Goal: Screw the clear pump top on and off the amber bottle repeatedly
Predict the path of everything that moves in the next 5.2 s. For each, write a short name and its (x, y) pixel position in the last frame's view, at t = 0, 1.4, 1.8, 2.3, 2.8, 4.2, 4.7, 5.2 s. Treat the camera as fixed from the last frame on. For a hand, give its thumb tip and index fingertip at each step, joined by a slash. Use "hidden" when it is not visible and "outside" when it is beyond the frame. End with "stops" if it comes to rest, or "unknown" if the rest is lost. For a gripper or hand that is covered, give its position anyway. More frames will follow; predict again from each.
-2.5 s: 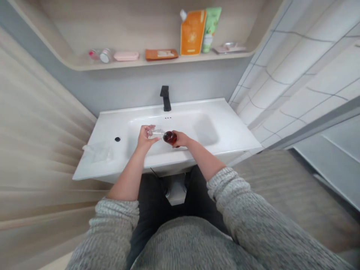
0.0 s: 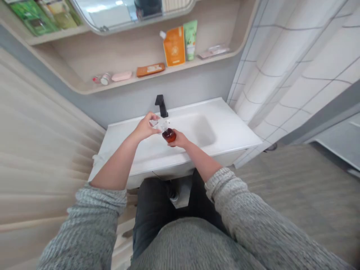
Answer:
amber bottle: (170, 136) (170, 134) (170, 133) (170, 134) (171, 134) (176, 131) (218, 124) (228, 122)
small clear bottle: (160, 124) (165, 120) (165, 119) (165, 119) (164, 120) (150, 142) stops
left hand: (161, 131)/(155, 120) (165, 128)/(161, 114) (166, 127)/(163, 114) (165, 128)/(163, 114) (166, 128)/(160, 115) (154, 146)/(146, 139) (154, 148)/(147, 142) (155, 149)/(147, 143)
right hand: (168, 145)/(168, 133) (168, 143)/(169, 131) (168, 142)/(169, 131) (168, 142)/(169, 131) (168, 142)/(169, 131) (171, 138)/(175, 128) (209, 130)/(217, 120) unknown

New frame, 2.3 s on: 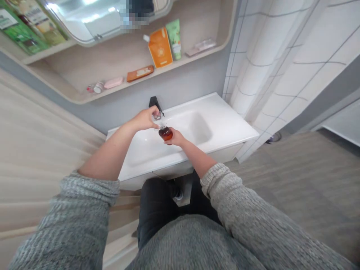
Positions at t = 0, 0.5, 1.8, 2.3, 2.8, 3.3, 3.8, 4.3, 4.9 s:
amber bottle: (166, 134) (167, 134) (172, 131) (212, 120) (222, 118) (231, 115) stops
small clear bottle: (158, 121) (157, 122) (147, 144) (147, 145) (147, 146) (148, 146) (149, 145) (157, 148) (163, 147)
left hand: (159, 129)/(156, 116) (160, 129)/(153, 117) (151, 148)/(143, 141) (152, 150)/(144, 144) (152, 151)/(145, 145) (152, 151)/(146, 145) (154, 149)/(148, 143) (159, 154)/(155, 144) (123, 166)/(120, 162)
right hand: (165, 143)/(165, 132) (165, 143)/(166, 132) (167, 139)/(171, 128) (204, 127)/(211, 116) unknown

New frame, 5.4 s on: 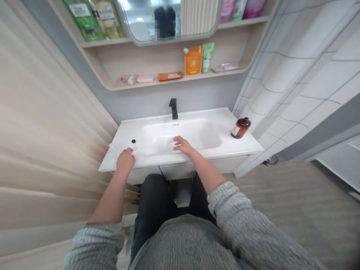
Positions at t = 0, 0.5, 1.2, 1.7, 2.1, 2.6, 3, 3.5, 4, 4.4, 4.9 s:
small clear bottle: (174, 145) (173, 146) (171, 146) (172, 146) (173, 146) (172, 146) (172, 146) (173, 147) (174, 146) (171, 144) (156, 146)
clear pump top: (134, 151) (158, 142) (169, 142) (169, 140) (169, 140) (170, 141) (170, 141) (170, 141) (169, 140) (166, 138) (150, 149)
left hand: (134, 156)/(133, 152) (160, 143)/(159, 140) (169, 143)/(172, 141) (171, 144)/(172, 140) (171, 144)/(171, 139) (168, 145)/(173, 139) (167, 145)/(175, 140) (173, 142)/(169, 144) (170, 142)/(169, 140) (166, 140)/(166, 138) (158, 151)/(151, 143)

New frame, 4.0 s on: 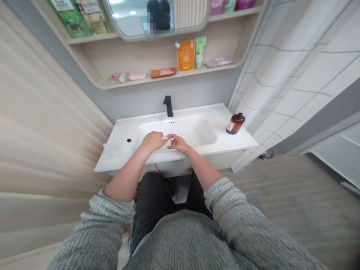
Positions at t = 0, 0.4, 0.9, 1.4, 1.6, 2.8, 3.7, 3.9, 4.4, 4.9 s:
amber bottle: (236, 124) (236, 124) (236, 124) (236, 124) (236, 124) (237, 124) (203, 131) (189, 135) (185, 137) (183, 138)
small clear bottle: (169, 143) (167, 142) (151, 145) (119, 154) stops
clear pump top: (165, 138) (161, 136) (145, 148) (111, 156) (110, 156) (111, 151) stops
small black bottle cap: (129, 140) (129, 140) (129, 140) (129, 140) (129, 140) (129, 140) hidden hidden hidden (178, 128)
left hand: (166, 140)/(164, 138) (161, 138)/(161, 136) (154, 149)/(146, 142) (126, 155)/(114, 152) (127, 155)/(112, 152) (159, 148)/(157, 145) (143, 138)/(143, 134) (138, 136)/(136, 136) (144, 135)/(141, 134) (178, 130)/(177, 128)
right hand: (167, 149)/(167, 138) (168, 146)/(168, 137) (168, 144)/(166, 136) (170, 146)/(167, 142) (169, 146)/(167, 142) (229, 123)/(251, 115) (198, 135)/(205, 128) (184, 141)/(189, 134) (180, 142)/(185, 135) (179, 145)/(183, 135)

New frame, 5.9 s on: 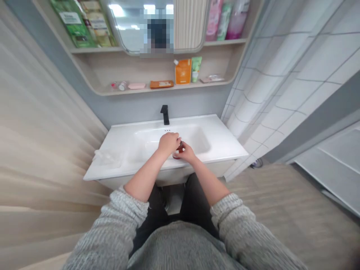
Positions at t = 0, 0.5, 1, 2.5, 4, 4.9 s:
amber bottle: (179, 150) (178, 151) (177, 149) (116, 145) stops
small clear bottle: (114, 160) (114, 160) (114, 160) (114, 160) (116, 159) (166, 151)
clear pump top: (105, 157) (105, 157) (105, 157) hidden (110, 160) (161, 152)
left hand: (180, 138)/(178, 141) (177, 141)/(179, 136) (177, 142)/(176, 142) (116, 132)/(110, 131) (123, 160)/(111, 156) (165, 156)/(163, 145)
right hand: (174, 154)/(177, 147) (174, 155)/(176, 148) (173, 156)/(175, 147) (177, 148)/(177, 146) (178, 149)/(178, 150) (168, 157)/(167, 144)

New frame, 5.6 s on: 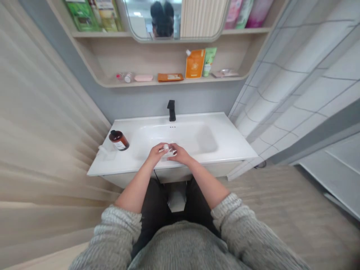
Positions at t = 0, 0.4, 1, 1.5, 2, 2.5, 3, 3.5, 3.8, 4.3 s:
clear pump top: (166, 148) (166, 147) (166, 147) (166, 146) (166, 146) (166, 146) (165, 147) (159, 142) (157, 142) hidden
left hand: (169, 150)/(169, 147) (169, 152)/(162, 147) (168, 153)/(165, 141) (168, 153)/(165, 141) (169, 153)/(164, 140) (168, 153)/(163, 139) (169, 150)/(167, 143) (163, 144)/(163, 137) (162, 143)/(160, 137) unknown

